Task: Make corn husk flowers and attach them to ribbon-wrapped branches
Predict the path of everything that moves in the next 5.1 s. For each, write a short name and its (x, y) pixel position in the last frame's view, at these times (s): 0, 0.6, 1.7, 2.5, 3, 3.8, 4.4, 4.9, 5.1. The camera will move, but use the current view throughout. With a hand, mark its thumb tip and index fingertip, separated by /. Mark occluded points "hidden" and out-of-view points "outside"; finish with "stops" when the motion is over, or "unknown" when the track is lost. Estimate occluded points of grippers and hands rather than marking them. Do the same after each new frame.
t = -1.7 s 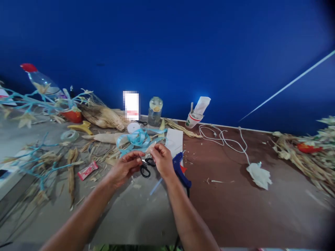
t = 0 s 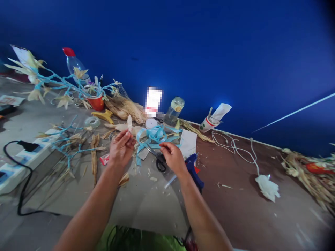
small corn husk petal: (130, 123) (132, 125) (133, 124) (145, 134) (156, 148) (158, 143) stops
tangled light blue ribbon: (154, 135) (154, 135) (190, 115) (173, 128) stops
short thin wire: hidden hidden hidden hidden (161, 138) (157, 145) (157, 145) (154, 146) (154, 147)
left hand: (133, 134)/(129, 131) (134, 135)/(132, 132) (135, 135)/(133, 132) (144, 139)/(144, 137) (150, 150)/(153, 150) (147, 144)/(149, 144) (148, 149)/(150, 150) (155, 148)/(155, 145) (156, 148)/(155, 148)
right hand: (161, 148)/(158, 146) (158, 157)/(158, 152) (198, 111)/(200, 105) (160, 139)/(158, 141) (162, 143)/(161, 140) (159, 148)/(156, 146) (160, 147)/(158, 146) (157, 150)/(152, 149) (155, 151)/(150, 150)

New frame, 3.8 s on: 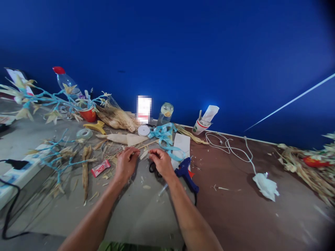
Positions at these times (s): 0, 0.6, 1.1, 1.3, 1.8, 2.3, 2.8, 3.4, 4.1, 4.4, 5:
short thin wire: (149, 153) (149, 152) (146, 154) (145, 155) (143, 158) stops
left hand: (139, 152)/(141, 152) (141, 158)/(143, 158) (146, 155)/(146, 153) (146, 156)/(146, 155) (145, 155)/(141, 158) (144, 155)/(143, 157) (147, 159)/(149, 160) (146, 157)/(140, 161) (144, 154)/(141, 157) (143, 154)/(139, 159) (144, 154)/(138, 159)
right hand: (151, 155)/(148, 154) (151, 155)/(149, 154) (148, 158)/(144, 157) (147, 159)/(142, 158) (145, 162)/(139, 161) (148, 161)/(142, 161) (147, 163)/(146, 166) (147, 161)/(144, 165) (146, 161)/(144, 165) (146, 161)/(144, 164) (145, 160)/(145, 162)

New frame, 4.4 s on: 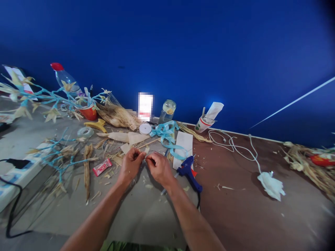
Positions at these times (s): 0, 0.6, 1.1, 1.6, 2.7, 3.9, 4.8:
short thin wire: (145, 156) (145, 157) hidden hidden (150, 160) (148, 164) (148, 162)
left hand: (145, 153)/(141, 158) (146, 153)/(140, 158) (140, 151)/(137, 155) (144, 154)/(141, 157) (151, 164)/(145, 169) (149, 169)/(147, 172) (148, 167)/(144, 172)
right hand: (148, 160)/(146, 164) (147, 159)/(147, 162) (150, 150)/(144, 167) (146, 157)/(147, 163) (152, 153)/(152, 158) (150, 163)/(148, 159) (153, 156)/(153, 160)

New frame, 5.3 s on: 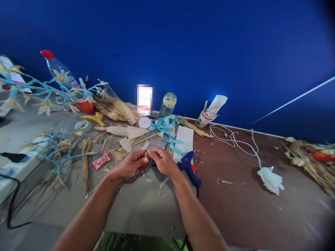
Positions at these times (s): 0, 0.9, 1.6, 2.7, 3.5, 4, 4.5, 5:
left hand: (149, 159)/(144, 164) (149, 163)/(146, 165) (154, 167)/(150, 169) (147, 151)/(147, 161) (150, 151)/(145, 156) (149, 151)/(145, 158) stops
right hand: (148, 151)/(151, 160) (149, 156)/(148, 158) (148, 157)/(155, 165) (152, 154)/(152, 158) (147, 153)/(148, 154) (159, 147)/(160, 151) (152, 147)/(150, 149) (151, 150)/(150, 155)

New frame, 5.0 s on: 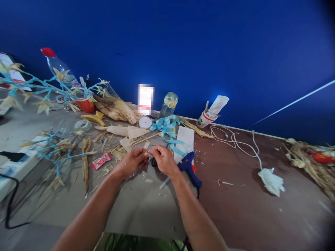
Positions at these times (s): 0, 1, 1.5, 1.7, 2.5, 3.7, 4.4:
left hand: (150, 153)/(147, 159) (148, 151)/(145, 157) (148, 150)/(145, 155) (148, 150)/(145, 154) (149, 156)/(146, 160) (143, 146)/(144, 150) (145, 148)/(141, 158)
right hand: (152, 150)/(151, 155) (150, 148)/(152, 159) (151, 153)/(150, 156) (152, 154)/(149, 157) (148, 156)/(145, 154) (153, 152)/(150, 156) (149, 153)/(147, 156)

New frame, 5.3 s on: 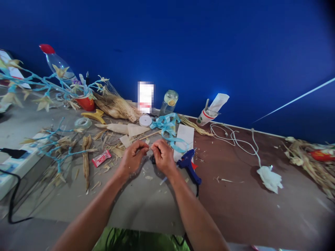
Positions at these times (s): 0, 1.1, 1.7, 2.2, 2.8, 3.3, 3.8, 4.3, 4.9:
small corn husk petal: (147, 142) (146, 143) (144, 136) (145, 138) (148, 140) (153, 142) (156, 143) (143, 136) (140, 133)
short thin wire: (150, 147) (156, 144) (150, 145) (148, 145) hidden hidden hidden (161, 136) hidden
left hand: (147, 149)/(147, 149) (144, 147)/(144, 145) (145, 143)/(142, 141) (148, 145)/(146, 144) (149, 145)/(147, 145) (150, 146)/(147, 144) (151, 149)/(152, 149) (144, 142)/(142, 142) (141, 141)/(138, 140)
right hand: (153, 146)/(152, 152) (158, 145)/(156, 149) (153, 145)/(152, 150) (150, 146)/(148, 151) (149, 146)/(148, 150) (151, 145)/(151, 149) (154, 144)/(154, 149) (164, 139)/(163, 138) (160, 148)/(159, 148)

